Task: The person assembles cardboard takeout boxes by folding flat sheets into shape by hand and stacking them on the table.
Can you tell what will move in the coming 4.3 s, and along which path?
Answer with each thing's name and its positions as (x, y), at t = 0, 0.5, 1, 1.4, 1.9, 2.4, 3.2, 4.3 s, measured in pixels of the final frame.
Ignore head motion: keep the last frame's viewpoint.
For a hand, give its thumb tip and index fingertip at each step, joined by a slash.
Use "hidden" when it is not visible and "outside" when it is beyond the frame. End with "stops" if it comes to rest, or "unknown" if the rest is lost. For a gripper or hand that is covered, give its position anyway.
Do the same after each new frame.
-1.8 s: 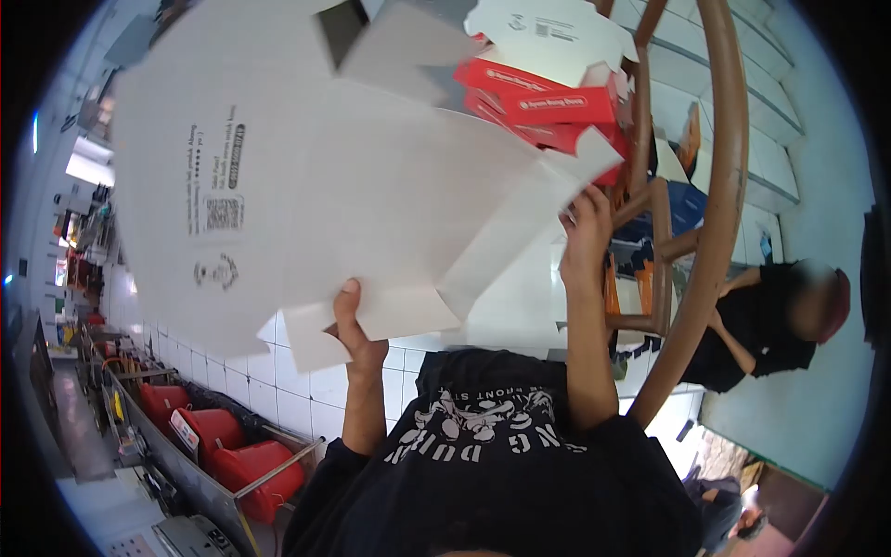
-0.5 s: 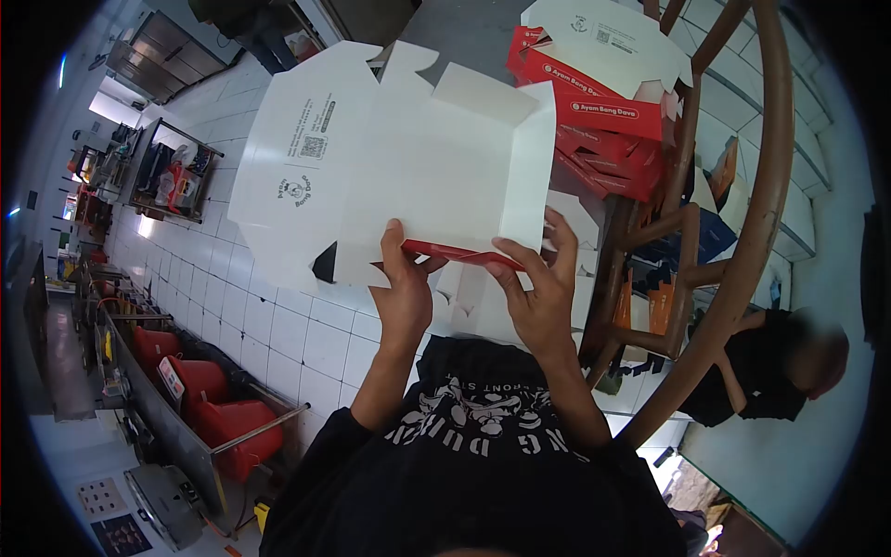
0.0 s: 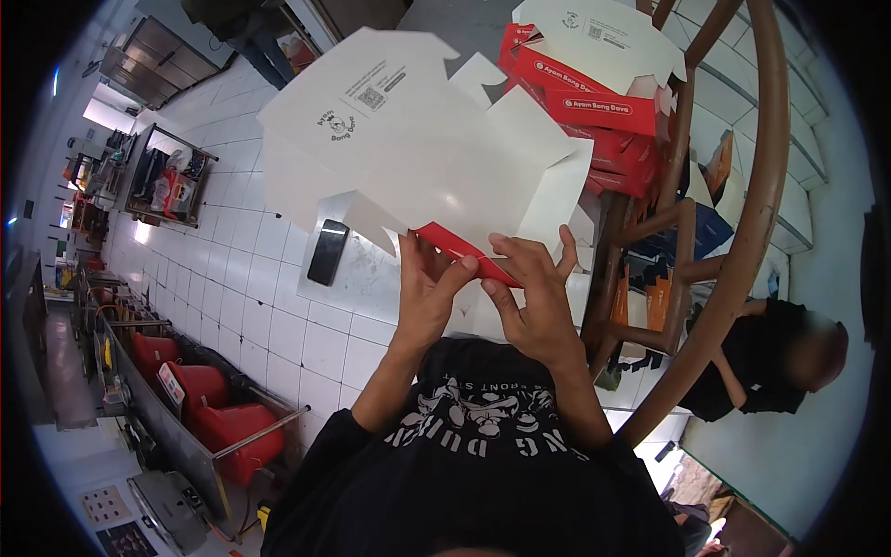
red and white cardboard takeout box: (432, 160) (417, 158) (433, 152) (520, 200) (523, 248) (527, 241) (496, 248) (452, 218)
left hand: (471, 256)/(434, 210) (452, 244)/(417, 209) (459, 244)/(420, 198) (505, 295)/(479, 208) (510, 275)/(498, 226) (501, 272)/(472, 205) (430, 245)/(400, 218) (356, 207)/(391, 188)
right hand: (486, 281)/(488, 246) (501, 265)/(515, 252) (516, 274)/(511, 244) (527, 282)/(526, 239) (523, 282)/(515, 249) (528, 257)/(535, 238) (516, 264)/(541, 225) (538, 309)/(530, 281)

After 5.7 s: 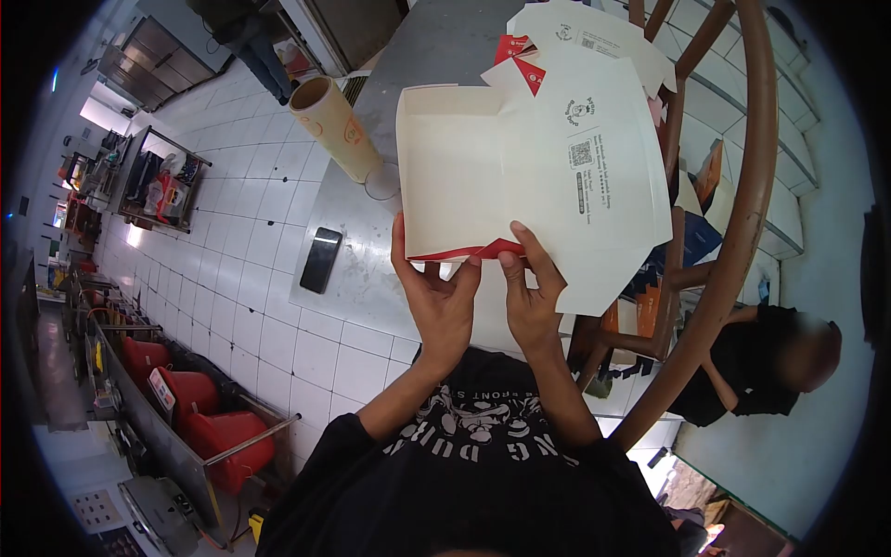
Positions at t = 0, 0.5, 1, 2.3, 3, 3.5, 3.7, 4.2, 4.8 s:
red and white cardboard takeout box: (515, 174) (526, 171) (454, 174) (562, 233) (555, 261) (499, 247) (497, 267) (465, 252) (462, 198)
left hand: (475, 261)/(405, 214) (447, 250)/(411, 210) (341, 196)/(326, 179) (508, 282)/(486, 218) (483, 268)/(483, 211) (443, 252)/(419, 212) (440, 261)/(424, 212) (413, 260)/(393, 214) (343, 247)/(376, 216)
right hand: (506, 255)/(512, 227) (515, 264)/(505, 251) (484, 295)/(497, 262) (534, 257)/(526, 239) (497, 287)/(515, 260) (584, 256)/(599, 241) (574, 271)/(591, 241) (543, 271)/(553, 218) (498, 271)/(523, 231)

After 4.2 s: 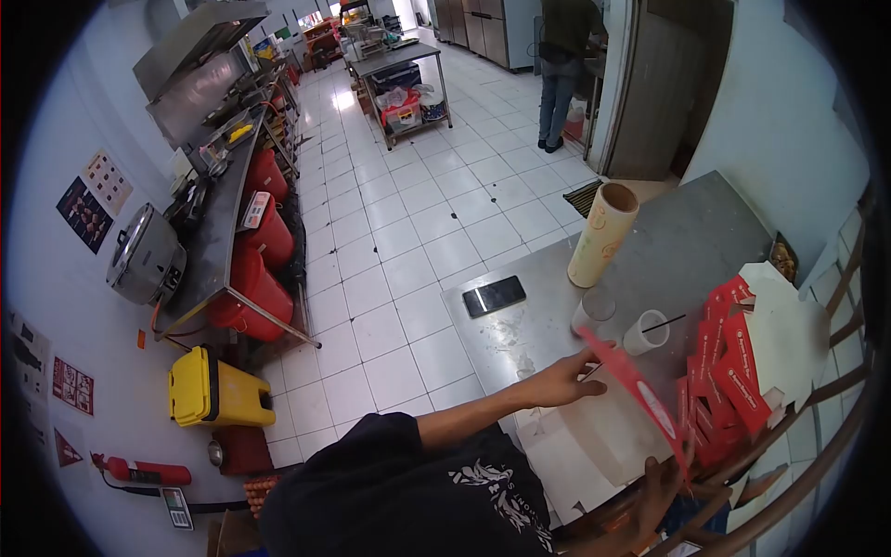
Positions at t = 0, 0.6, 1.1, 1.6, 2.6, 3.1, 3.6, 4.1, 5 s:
red and white cardboard takeout box: (626, 411) (665, 380) (647, 362) (812, 368) (780, 391) stops
red and white cardboard takeout box: (564, 453) (564, 453) (564, 453) (564, 453) (613, 445) (644, 423) (656, 395) (651, 399) (639, 402)
left hand: (602, 387)/(615, 346) (577, 335)/(605, 336) (591, 329)/(611, 329) (602, 375)/(607, 381) (564, 435)/(581, 418) (581, 411)/(592, 402) (591, 408)/(604, 376) (601, 392)/(602, 390) (600, 402)/(600, 388)
right hand: (651, 462)/(680, 436) (640, 441)/(663, 429) (651, 425)/(680, 408) (828, 399)/(823, 417) (607, 486)/(616, 484) (635, 482)/(649, 481) (651, 458)/(660, 448) (634, 463)/(643, 451) (641, 456)/(637, 452)

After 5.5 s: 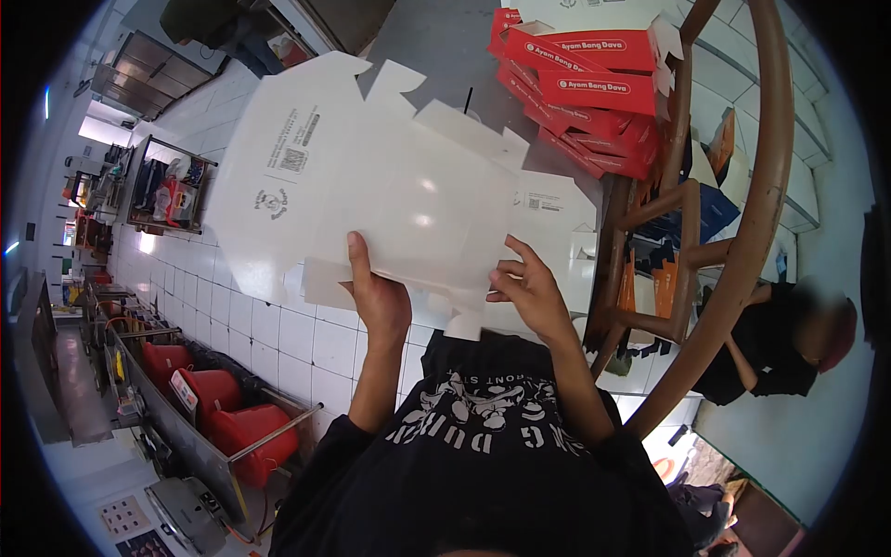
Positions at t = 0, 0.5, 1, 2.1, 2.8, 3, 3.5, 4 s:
red and white cardboard takeout box: (376, 195) (371, 183) (391, 182) (394, 158) (503, 227) (502, 227) (520, 245) (514, 248)
left hand: (351, 234)/(365, 209) (339, 230)/(351, 204) (366, 237)/(385, 206) (469, 250)/(425, 216) (512, 273)/(501, 223) (508, 272)/(501, 233) (514, 274)/(482, 200) (489, 261)/(466, 199)
right hand: (499, 269)/(507, 238) (486, 282)/(494, 222) (488, 259)/(498, 219) (480, 273)/(477, 232) (528, 310)/(533, 205) (521, 299)/(529, 205) (525, 253)/(532, 227) (515, 255)/(528, 246)

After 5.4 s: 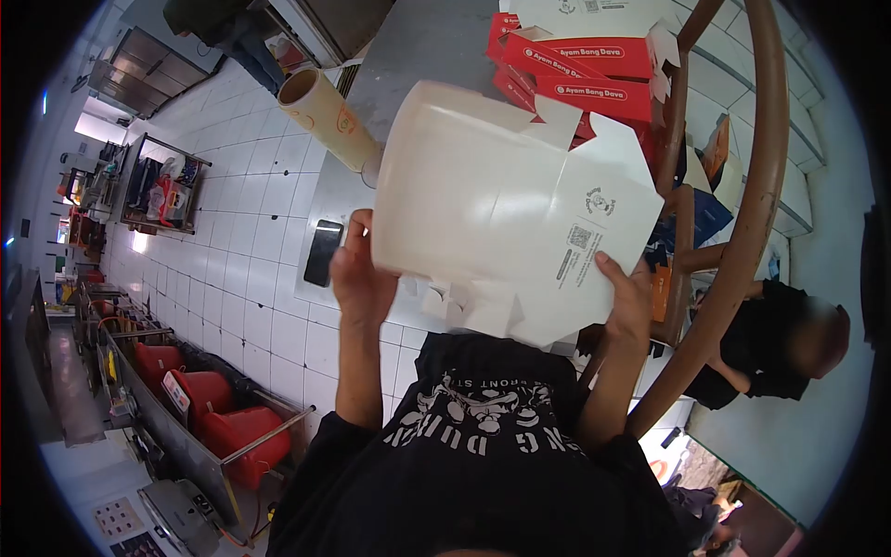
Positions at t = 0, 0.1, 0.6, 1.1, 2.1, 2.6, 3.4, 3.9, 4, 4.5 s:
red and white cardboard takeout box: (508, 209) (510, 230) (439, 228) (478, 184) (505, 163) (521, 174) (532, 168) (537, 176) (508, 196) (483, 229)
left hand: (336, 241)/(372, 219) (338, 237)/(379, 214) (364, 213)/(393, 193) (377, 207)/(389, 178) (488, 248)/(419, 198) (475, 231)/(415, 202) (491, 250)/(428, 196) (416, 229)/(402, 186) (378, 218)/(384, 179) (486, 281)/(437, 248)
right hand: (602, 252)/(599, 235) (609, 259)/(608, 240) (521, 332)/(510, 321) (507, 276)/(502, 256) (512, 243)/(507, 222) (514, 250)/(520, 229) (537, 237)/(537, 222) (547, 270)/(545, 262) (552, 279)/(549, 270) (603, 244)/(537, 216)

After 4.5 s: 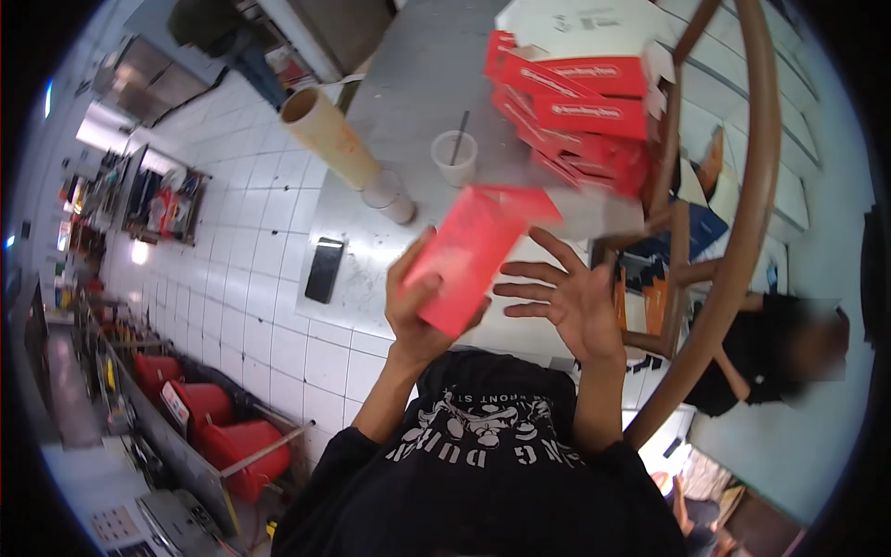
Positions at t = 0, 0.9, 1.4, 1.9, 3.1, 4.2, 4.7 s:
red and white cardboard takeout box: (480, 251) (549, 267) (555, 265) (535, 281) (380, 273) (375, 255) (375, 255)
red and white cardboard takeout box: (508, 299) (508, 299) (508, 299) (508, 299) (518, 279) (530, 267) (508, 257)
left hand: (484, 300)/(436, 269) (496, 301)/(483, 242) (501, 308)/(492, 235) (483, 290)/(479, 228) (375, 304)/(358, 309) (447, 282)/(445, 273) (454, 283)/(467, 269)
right hand: (597, 263)/(533, 236) (524, 282)/(513, 266) (531, 273)/(516, 260) (504, 298)/(519, 268) (575, 306)/(588, 296) (602, 285)/(605, 277) (574, 290)/(573, 276)

